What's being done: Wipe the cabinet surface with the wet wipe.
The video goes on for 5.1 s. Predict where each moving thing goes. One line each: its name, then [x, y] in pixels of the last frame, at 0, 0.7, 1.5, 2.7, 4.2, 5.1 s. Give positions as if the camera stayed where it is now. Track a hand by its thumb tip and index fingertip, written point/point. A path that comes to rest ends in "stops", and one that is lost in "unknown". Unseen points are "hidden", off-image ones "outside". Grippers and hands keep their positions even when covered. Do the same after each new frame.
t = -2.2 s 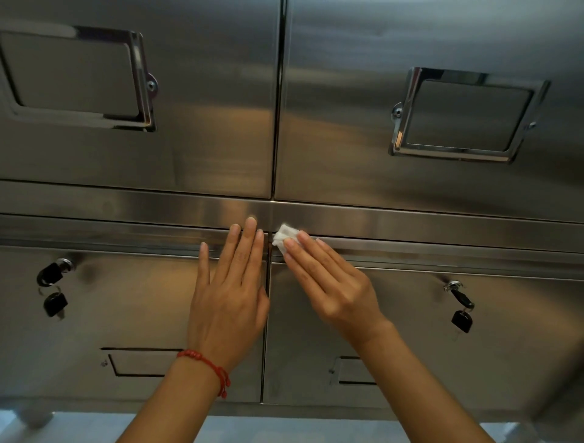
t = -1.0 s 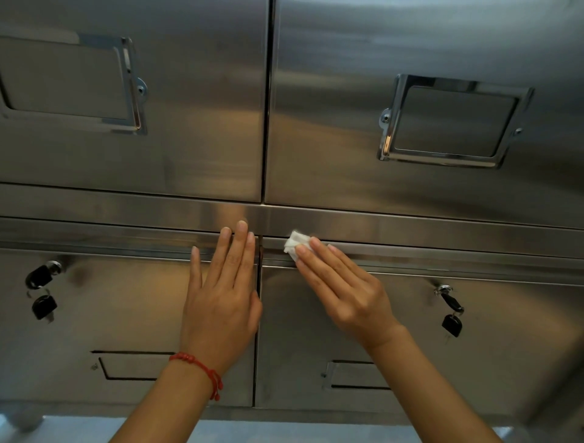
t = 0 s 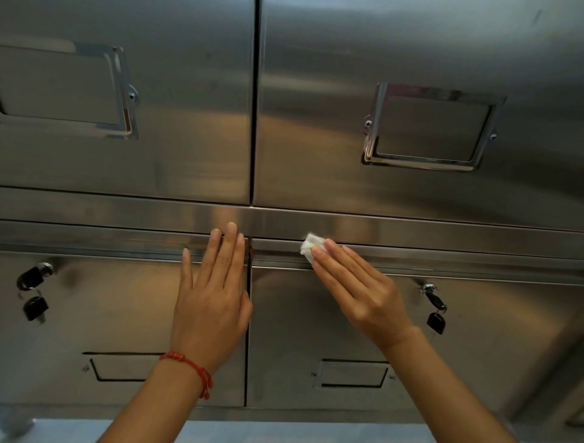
folded white wet wipe: [312, 246] [330, 247] [344, 247] [362, 249] [394, 252] [405, 253]
left hand: [238, 285]/[234, 233] [250, 284]/[236, 236] [254, 281]/[235, 237] [255, 283]/[236, 238] [322, 321]/[308, 277] [318, 310]/[309, 266]
right hand: [332, 269]/[315, 254] [348, 268]/[332, 254] [362, 270]/[346, 255] [378, 274]/[362, 257] [413, 277]/[394, 257] [422, 280]/[406, 258]

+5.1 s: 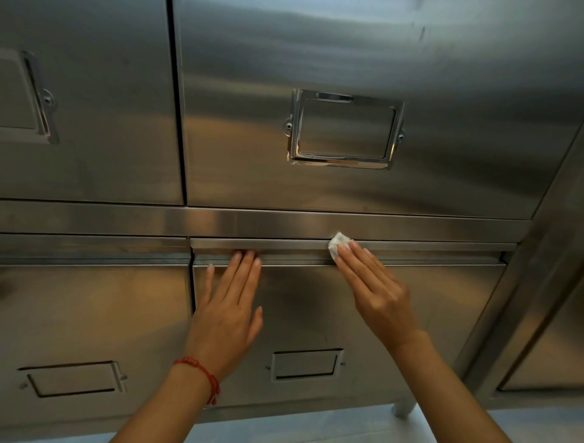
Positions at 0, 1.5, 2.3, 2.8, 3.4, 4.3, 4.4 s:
folded white wet wipe: [339, 245] [365, 242] [368, 243] [366, 242] [376, 241] [381, 241] [386, 241]
left hand: [259, 304]/[252, 263] [285, 326]/[274, 273] [306, 322]/[290, 270] [319, 313]/[312, 262] [324, 306]/[313, 259] [327, 303]/[316, 256] [328, 302]/[313, 258]
right hand: [356, 269]/[339, 250] [383, 262]/[368, 247] [385, 260]/[368, 247] [380, 263]/[368, 247] [385, 262]/[378, 248] [392, 263]/[382, 248] [400, 262]/[391, 247]

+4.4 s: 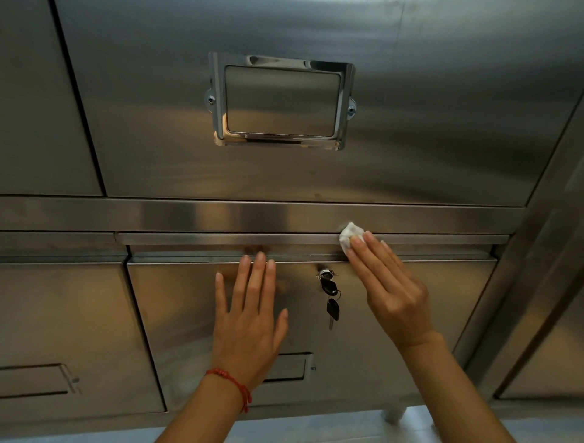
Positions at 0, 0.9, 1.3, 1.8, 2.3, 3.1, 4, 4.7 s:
folded white wet wipe: [350, 235] [384, 236] [389, 236] [392, 238] [404, 240] [420, 240] [438, 240] [447, 240]
right hand: [367, 259]/[354, 241] [392, 262]/[382, 244] [396, 264]/[387, 245] [402, 265]/[393, 246] [415, 270]/[406, 249] [434, 271]/[422, 248] [453, 270]/[437, 248] [461, 272]/[447, 248]

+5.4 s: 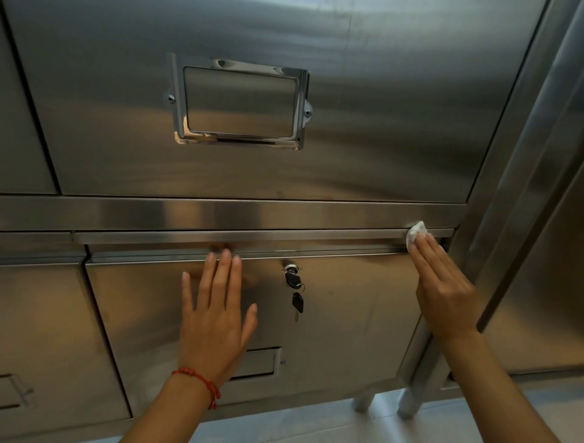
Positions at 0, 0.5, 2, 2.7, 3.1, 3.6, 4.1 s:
folded white wet wipe: [416, 233] [414, 234] [431, 236] [437, 234] [436, 234] [402, 234] [350, 234]
right hand: [428, 263]/[415, 240] [430, 265]/[412, 241] [445, 272]/[431, 245] [454, 270]/[439, 242] [452, 270]/[438, 241] [420, 259]/[402, 240] [366, 255]/[350, 241]

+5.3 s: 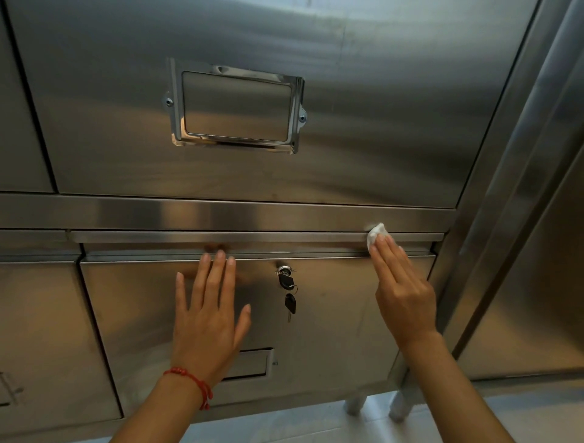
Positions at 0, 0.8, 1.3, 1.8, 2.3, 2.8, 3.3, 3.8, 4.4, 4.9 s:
folded white wet wipe: [377, 235] [359, 237] [300, 234] [261, 235] [222, 234] [195, 239] [222, 251] [285, 250] [314, 244] [372, 253]
left hand: [249, 294]/[227, 258] [248, 298]/[228, 258] [241, 303]/[226, 258] [222, 303]/[204, 259] [203, 302]/[184, 257] [188, 306]/[169, 261] [205, 309]/[192, 278] [260, 284]/[250, 267] [293, 267]/[287, 242] [373, 277]/[356, 256]
right hand: [394, 258]/[377, 240] [378, 261]/[359, 243] [313, 257]/[299, 242] [270, 258]/[257, 243] [224, 261]/[215, 245] [207, 261]/[194, 246] [248, 264]/[226, 255] [314, 270]/[288, 251] [346, 284]/[321, 248] [406, 301]/[381, 257]

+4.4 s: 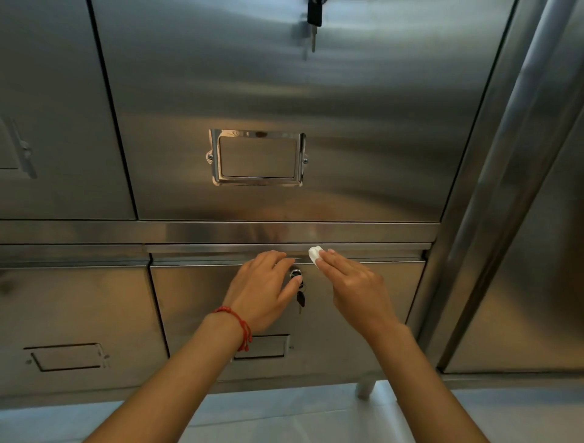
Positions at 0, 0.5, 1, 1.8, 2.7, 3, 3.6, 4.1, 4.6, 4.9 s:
folded white wet wipe: [316, 254] [363, 260] [419, 289] [527, 332] hidden hidden hidden hidden hidden hidden
left hand: [299, 271]/[296, 252] [358, 280]/[350, 262] [410, 301]/[403, 295] [504, 342]/[498, 331] unknown
right hand: [341, 284]/[320, 257] [390, 299]/[369, 264] [430, 332]/[425, 296] [543, 389]/[538, 343] unknown

